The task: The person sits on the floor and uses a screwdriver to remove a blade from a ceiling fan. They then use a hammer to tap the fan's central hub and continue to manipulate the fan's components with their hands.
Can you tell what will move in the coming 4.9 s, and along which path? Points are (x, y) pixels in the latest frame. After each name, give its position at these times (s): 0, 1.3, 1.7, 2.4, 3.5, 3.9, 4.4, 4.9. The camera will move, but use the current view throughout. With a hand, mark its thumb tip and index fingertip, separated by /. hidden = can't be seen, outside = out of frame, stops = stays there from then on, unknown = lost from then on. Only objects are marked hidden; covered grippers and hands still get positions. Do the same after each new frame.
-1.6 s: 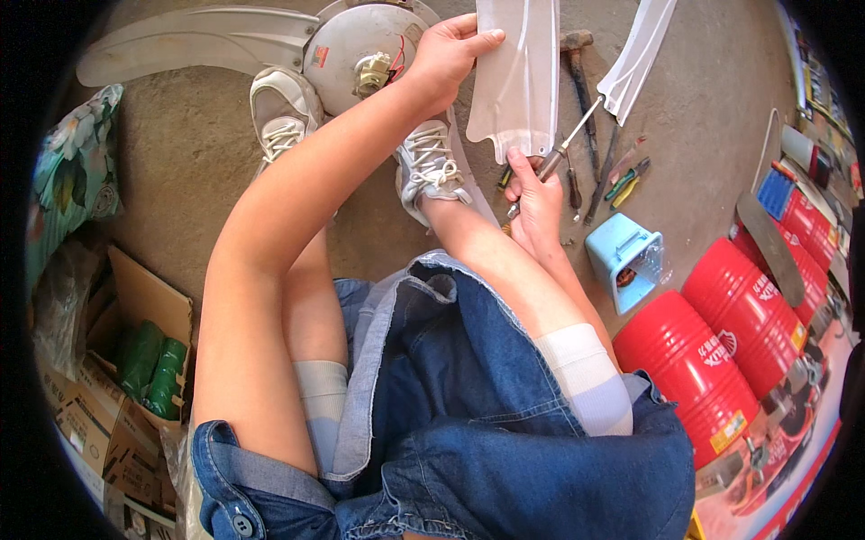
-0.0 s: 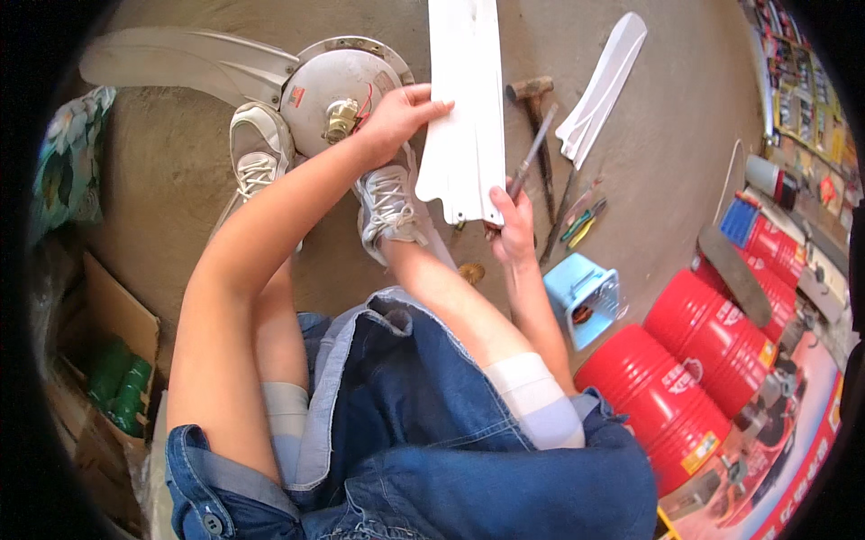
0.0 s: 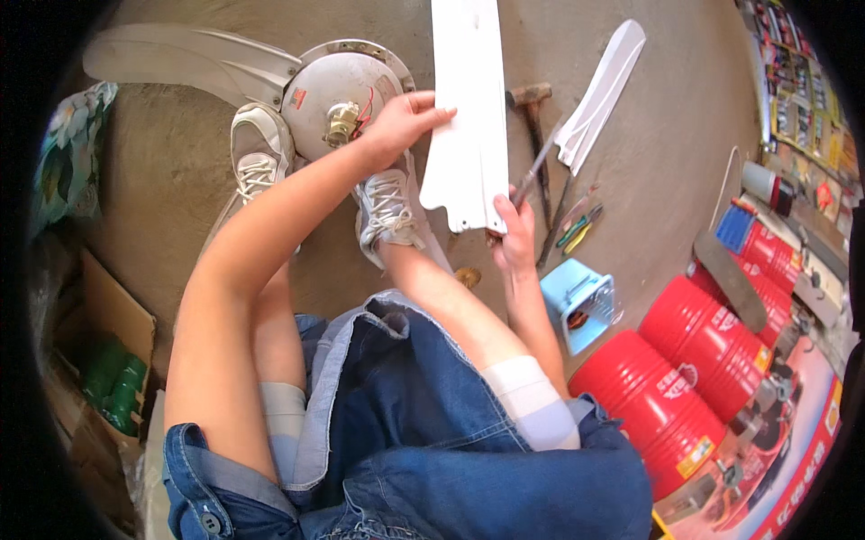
long dark-handled screwdriver: (527, 180) (500, 222) (534, 264) (628, 402) (656, 273) (666, 319) (630, 317) (623, 321)
detached white fan blade: (468, 108) (616, 99) stops
left hand: (454, 111)/(461, 110) (434, 202)/(440, 194) (237, 206)/(247, 189) (209, 488)/(184, 479) (277, 511)/(273, 520) (342, 471)/(336, 473) (406, 406)/(409, 400) (449, 487)/(465, 492)
right hand: (502, 195)/(498, 189) (489, 224)/(487, 227) (452, 288)/(442, 286) (595, 411)/(596, 385) (642, 298)/(646, 270) (642, 338)/(662, 317) (614, 332)/(628, 322) (612, 337)/(623, 324)

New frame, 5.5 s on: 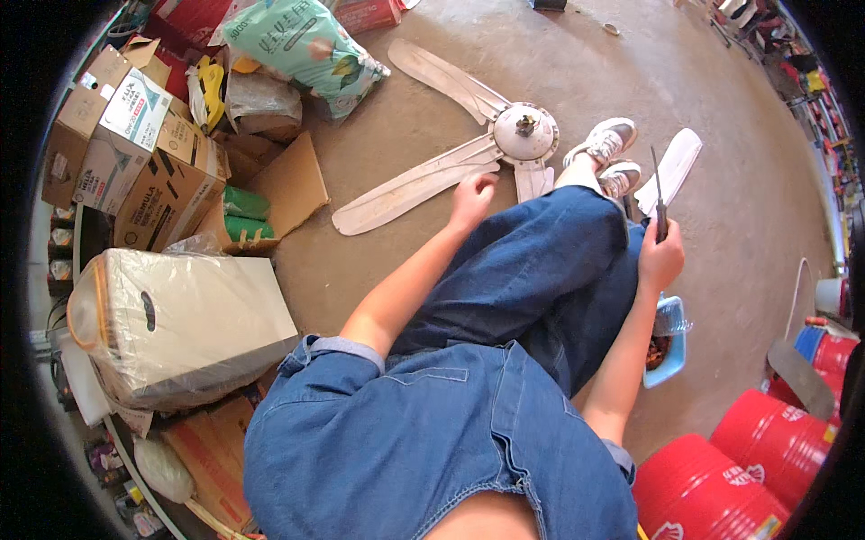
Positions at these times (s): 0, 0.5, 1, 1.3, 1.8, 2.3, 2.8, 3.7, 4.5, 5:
long dark-handled screwdriver: (661, 205) (658, 220) (662, 233) (660, 232) (658, 229) (655, 220) (658, 211) (630, 174) (665, 151) (575, 130)
white ceiling fan: (524, 134) (524, 134) (527, 136) (526, 133) (529, 137) (538, 154) stops
left hand: (490, 191)/(496, 186) (529, 207)/(503, 199) (511, 134)/(500, 131) (529, 124)/(513, 121) (533, 142)/(525, 133) (545, 162)/(538, 150) (546, 200)/(546, 196) (423, 139)/(429, 129) (537, 227)/(545, 221) (444, 177)/(446, 159)
right hand: (655, 219)/(662, 221) (654, 232)/(663, 232) (655, 241)/(664, 239) (654, 241)/(664, 238) (652, 236)/(663, 234) (652, 231)/(662, 228) (654, 217)/(662, 220) (630, 191)/(640, 195) (667, 175)/(675, 176) (585, 141)/(594, 134)

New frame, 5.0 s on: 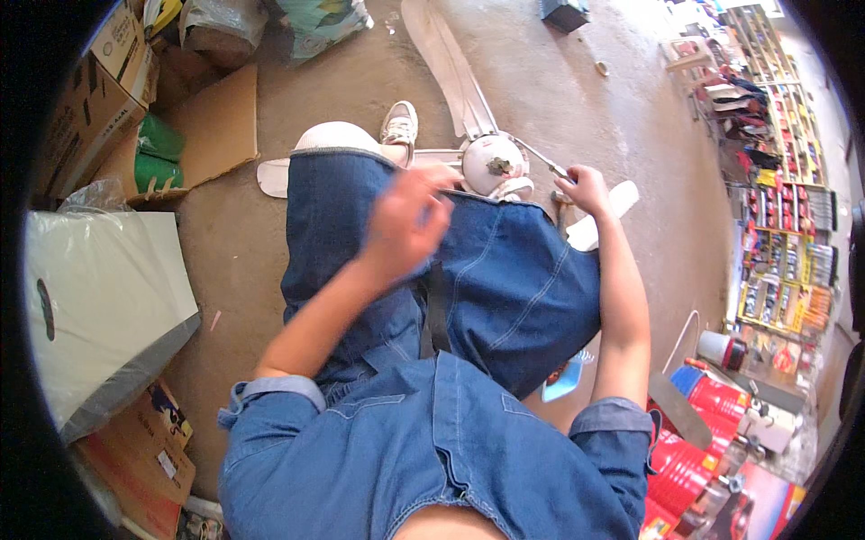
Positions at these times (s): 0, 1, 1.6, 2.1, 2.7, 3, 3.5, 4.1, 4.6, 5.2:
long dark-handled screwdriver: (553, 166) (519, 137) (515, 130) (515, 130) (516, 131) (516, 131) (514, 130) (510, 126) (517, 132) (516, 133)
left hand: (437, 199)/(449, 180) (455, 157)/(450, 155) (436, 147)/(434, 149) (434, 130)/(437, 133) (359, 219)/(360, 228) (410, 181)/(408, 190) (455, 211)/(450, 222) (424, 202)/(418, 204) (458, 178)/(453, 178) (371, 145)/(366, 142)
right hand: (560, 181)/(569, 176) (522, 145)/(528, 141) (524, 133)/(523, 128) (524, 133)/(524, 131) unknown

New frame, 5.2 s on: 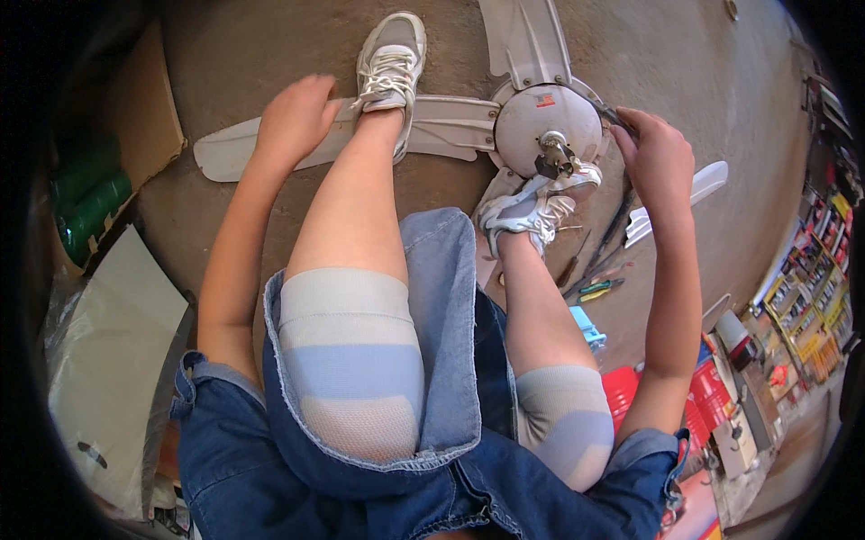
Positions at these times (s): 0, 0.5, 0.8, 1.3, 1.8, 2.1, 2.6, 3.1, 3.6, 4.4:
long dark-handled screwdriver: (608, 115) (604, 104) (583, 125) (590, 95) (588, 57) (590, 71) (575, 97) (532, 94) hidden hidden
left hand: (339, 106)/(333, 97) (453, 71)/(452, 68) (452, 65)/(452, 62) (453, 64)/(449, 62) (452, 65)/(445, 63) (452, 64)/(445, 64) (449, 64)/(448, 60) (549, 104)/(566, 90) (533, 90)/(542, 74) (544, 90)/(546, 73)
right hand: (619, 126)/(622, 113) (607, 113)/(617, 114) (579, 114)/(571, 122) (592, 113)/(596, 120) (598, 34)/(612, 50) (602, 62)/(596, 56) (564, 103)/(591, 89) (546, 112)/(564, 101) (556, 106)/(572, 93) (565, 98)/(582, 84)

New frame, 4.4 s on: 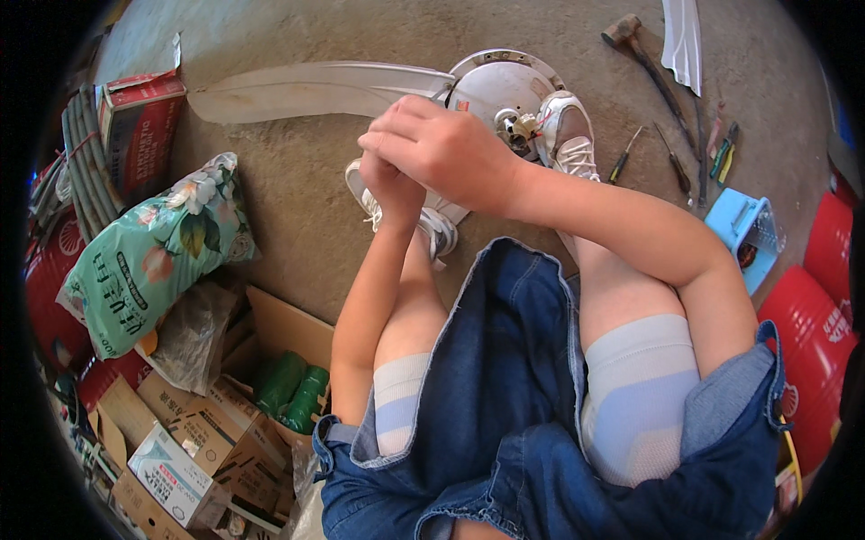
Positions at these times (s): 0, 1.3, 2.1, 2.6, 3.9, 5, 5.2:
long dark-handled screwdriver: hidden hidden hidden hidden (437, 109) (430, 93) (432, 98)
left hand: (421, 132)/(407, 124) (427, 120)/(421, 95) (430, 115)/(424, 105) (434, 115)/(426, 107) (457, 93)/(454, 92) (460, 84)/(450, 72) (453, 84)/(440, 69)
right hand: (396, 156)/(383, 143) (409, 154)/(396, 147) (370, 118)/(400, 127) (356, 136)/(390, 131) (390, 87)/(423, 102) (363, 87)/(363, 70) (366, 73)/(367, 64)

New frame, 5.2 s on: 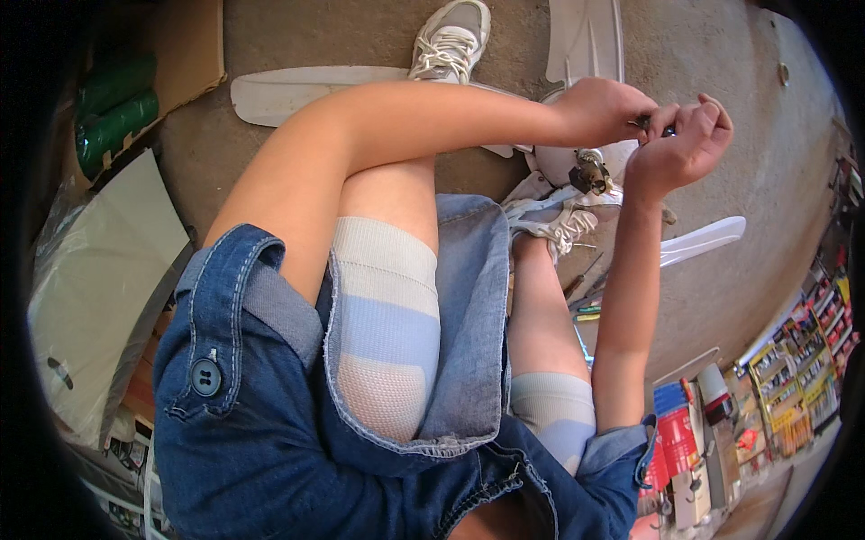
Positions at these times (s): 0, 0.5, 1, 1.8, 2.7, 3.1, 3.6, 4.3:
long dark-handled screwdriver: (646, 124) (655, 123) (659, 126) (665, 123) (660, 124) (659, 120) (661, 124) (664, 154)
left hand: (644, 129)/(657, 118) (645, 131)/(656, 114) (648, 131)/(665, 118) (649, 138)/(674, 116) (651, 134)/(665, 115) (654, 127)/(668, 108) (596, 99)/(610, 90) (584, 53)/(584, 55)
right hand: (704, 104)/(695, 89) (676, 108)/(688, 127) (673, 122)/(681, 129) (668, 120)/(687, 116) (677, 124)/(688, 131) (679, 121)/(689, 117) (674, 134)/(680, 119) (679, 173)/(691, 158)

